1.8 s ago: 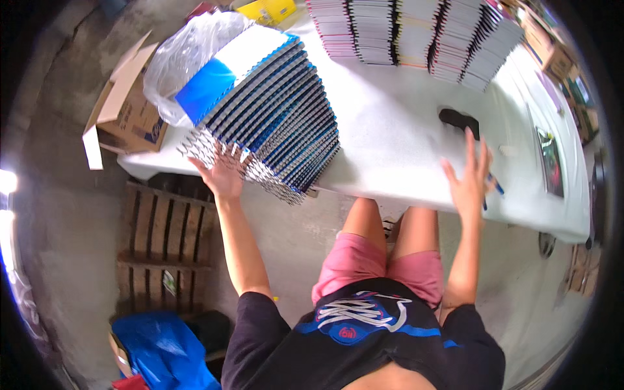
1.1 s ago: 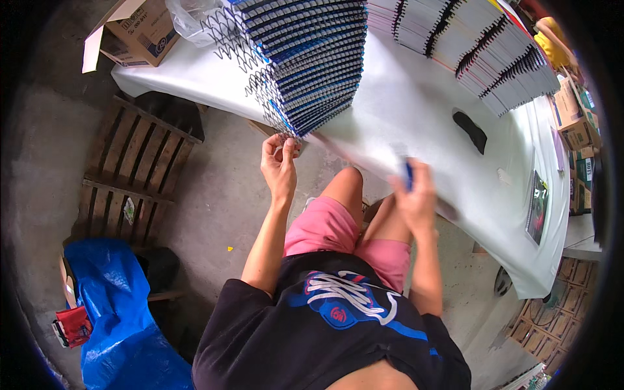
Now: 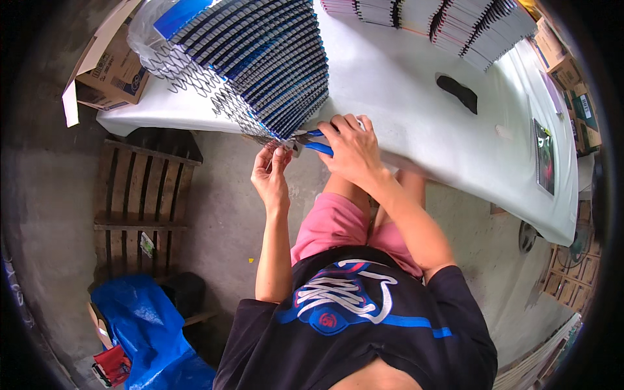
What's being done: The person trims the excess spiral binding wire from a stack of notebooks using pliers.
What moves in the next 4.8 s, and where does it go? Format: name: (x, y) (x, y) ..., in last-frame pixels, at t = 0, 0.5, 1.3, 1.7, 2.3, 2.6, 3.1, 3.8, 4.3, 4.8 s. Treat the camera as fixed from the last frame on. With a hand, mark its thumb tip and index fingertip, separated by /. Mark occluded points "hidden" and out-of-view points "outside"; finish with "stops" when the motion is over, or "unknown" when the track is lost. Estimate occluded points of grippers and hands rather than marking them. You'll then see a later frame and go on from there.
left hand: (278, 148)/(276, 143) (275, 150)/(276, 145) (272, 149)/(271, 142) (271, 148)/(269, 144) (269, 149)/(268, 143) (268, 146)/(267, 140) (266, 146)/(264, 137) (268, 145)/(265, 137) (263, 145)/(262, 137) (242, 142)/(254, 131)
right hand: (324, 148)/(323, 131) (314, 149)/(314, 136) (311, 150)/(310, 134) (317, 149)/(316, 134) (314, 146)/(312, 125) (312, 151)/(313, 136) (309, 146)/(307, 122) (306, 150)/(305, 130) (312, 143)/(310, 129) (309, 147)/(309, 120)

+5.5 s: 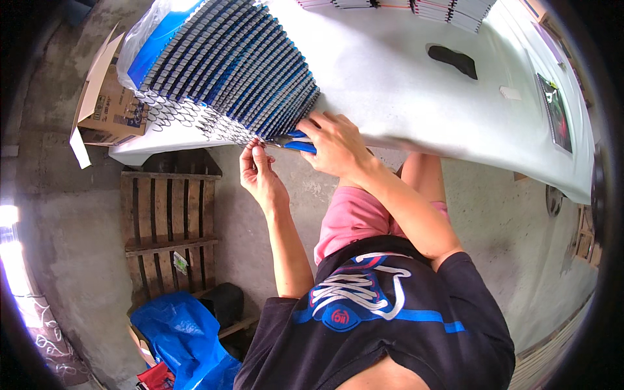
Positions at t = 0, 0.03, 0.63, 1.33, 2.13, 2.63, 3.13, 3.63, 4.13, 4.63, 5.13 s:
blue-handled cutting pliers: (293, 141) (294, 141) (292, 139) (291, 137) (287, 138) (288, 132) (278, 137) (287, 131) (282, 134) (284, 127) (279, 131)
bunch of black wire offcuts: hidden hidden hidden (266, 155) (263, 154) (253, 161) (258, 153) (243, 160) (246, 159) (248, 159) (233, 156)
left hand: (254, 147)/(255, 141) (253, 147)/(255, 141) (258, 150)/(257, 141) (253, 150)/(250, 137) (250, 145)/(253, 136) (235, 157)/(244, 139) (242, 146)/(243, 135) (242, 147)/(242, 134) (245, 146)/(245, 133) (228, 154)/(238, 137) (234, 141)/(235, 135)
right hand: (306, 149)/(300, 128) (305, 148)/(300, 128) (304, 147)/(298, 123) (300, 144)/(299, 123) (298, 145)/(300, 127) (300, 143)/(295, 115) (293, 142)/(290, 123) (297, 141)/(293, 114) (287, 144)/(290, 122) (293, 140)/(292, 111) (289, 140)/(285, 117)

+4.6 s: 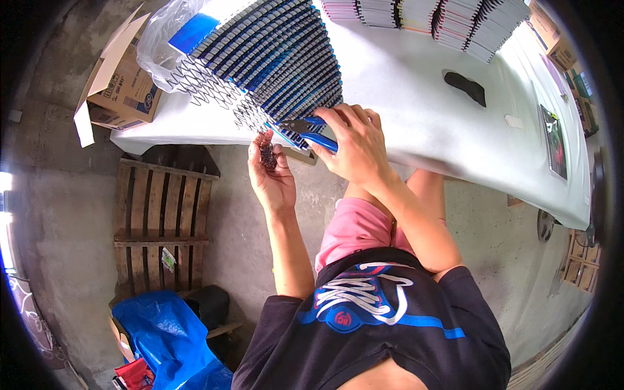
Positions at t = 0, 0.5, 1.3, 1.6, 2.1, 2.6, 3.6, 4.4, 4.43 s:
blue-handled cutting pliers: (310, 131) (304, 134) (399, 138) (389, 138) (395, 129) (391, 131) (311, 129) stops
bunch of black wire offcuts: (267, 158) (255, 152) (186, 89) hidden hidden hidden hidden hidden hidden
left hand: (248, 150)/(259, 135) (259, 137)/(259, 132) (170, 88)/(174, 82) (138, 37)/(140, 41) outside outside (261, 126)/(254, 113) (263, 128)/(256, 117) (262, 129)/(256, 117)
right hand: (316, 145)/(321, 116) (311, 144)/(312, 121) (394, 142)/(401, 125) (391, 147)/(395, 125) (394, 136)/(399, 117) (389, 137)/(394, 120) (319, 144)/(315, 110) (322, 142)/(316, 119) (322, 141)/(317, 117)

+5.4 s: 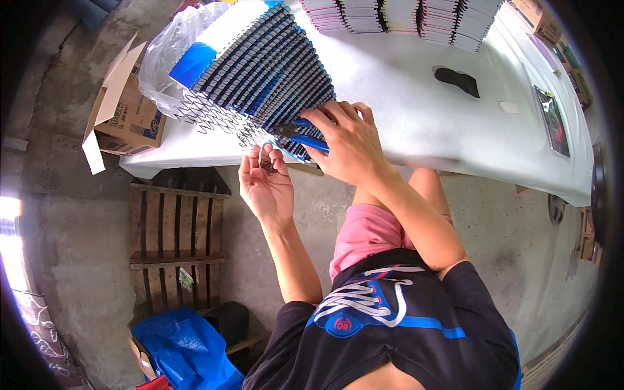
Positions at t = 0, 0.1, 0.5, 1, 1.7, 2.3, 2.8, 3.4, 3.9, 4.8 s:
blue-handled cutting pliers: (301, 134) (301, 134) (293, 138) (295, 130) (300, 129) (294, 127) (293, 126) (297, 131) (290, 126) (292, 122)
bunch of black wire offcuts: (267, 163) (265, 163) (253, 157) (246, 162) (255, 148) (240, 154) (239, 148) (243, 157) stops
left hand: (237, 161)/(256, 144) (233, 156)/(254, 138) (255, 140)/(258, 136) (253, 141)/(248, 136) (244, 147)/(253, 136) (246, 126)/(242, 124) (237, 127)/(238, 126) (247, 131)/(242, 126) (237, 130)/(245, 124) (247, 133)/(244, 127)
right hand: (311, 145)/(307, 118) (311, 146)/(305, 117) (306, 143)/(304, 122) (304, 143)/(304, 115) (308, 142)/(305, 112) (302, 141)/(301, 109) (304, 140)/(298, 109) (300, 144)/(302, 121) (291, 140)/(297, 109) (292, 137)/(298, 103)

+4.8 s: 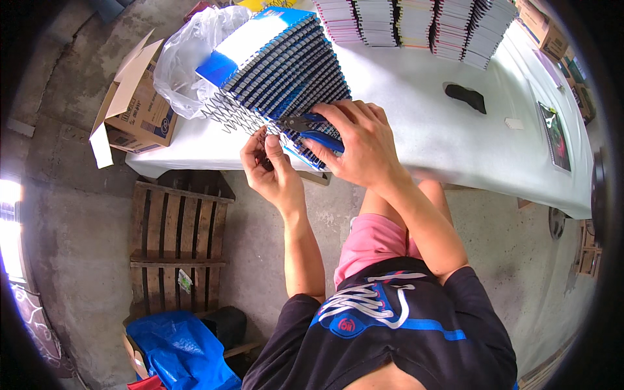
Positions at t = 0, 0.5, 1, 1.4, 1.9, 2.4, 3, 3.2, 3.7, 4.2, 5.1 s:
blue-handled cutting pliers: (313, 129) (311, 131) (395, 149) (396, 162) (323, 128) (305, 125) (310, 125) (305, 118) (302, 121) (296, 120) (294, 117)
bunch of black wire offcuts: (264, 159) (266, 161) (173, 135) hidden hidden hidden hidden hidden hidden hidden hidden
bunch of black wire offcuts: hidden hidden hidden hidden hidden hidden hidden hidden (253, 128) (246, 126) (232, 124)
left hand: (269, 137)/(265, 130) (271, 136)/(265, 133) (162, 135)/(160, 132) (149, 76)/(141, 76) (260, 132)/(223, 120) (256, 134)/(219, 123) (256, 133)/(218, 124) (257, 130)/(219, 122) (251, 133)/(221, 122) (272, 143)/(225, 158) (239, 116)/(246, 115)
right hand: (312, 144)/(320, 111) (311, 144)/(318, 119) (386, 157)/(394, 141) (391, 168)/(394, 151) (331, 145)/(327, 107) (322, 143)/(314, 108) (318, 139)/(318, 106) (315, 132)/(315, 100) (312, 134)/(313, 111) (317, 128)/(310, 105) (302, 133)/(303, 95)

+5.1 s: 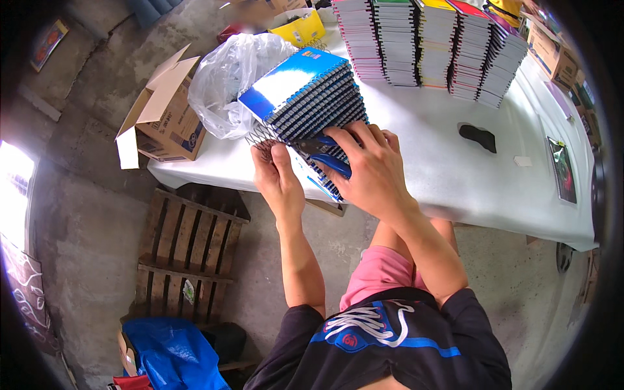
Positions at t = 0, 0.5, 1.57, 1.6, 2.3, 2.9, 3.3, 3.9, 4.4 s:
blue-handled cutting pliers: (322, 152) (320, 154) (323, 153) (325, 151) (435, 190) (330, 144) (316, 145) (320, 138) (320, 144)
left hand: (273, 145)/(279, 144) (267, 145)/(275, 143) (261, 152)/(268, 153) (254, 156)/(263, 157) (190, 94)/(194, 92) (265, 133)/(241, 120) (269, 136)/(229, 128) (274, 140)/(227, 132) (270, 142)/(250, 123)
right hand: (327, 167)/(331, 133) (327, 168)/(330, 141) (326, 164)/(330, 143) (328, 163)/(333, 142) (427, 197)/(432, 181) (337, 163)/(337, 126) (325, 162)/(326, 131) (324, 152)/(328, 119) (323, 156)/(328, 127)

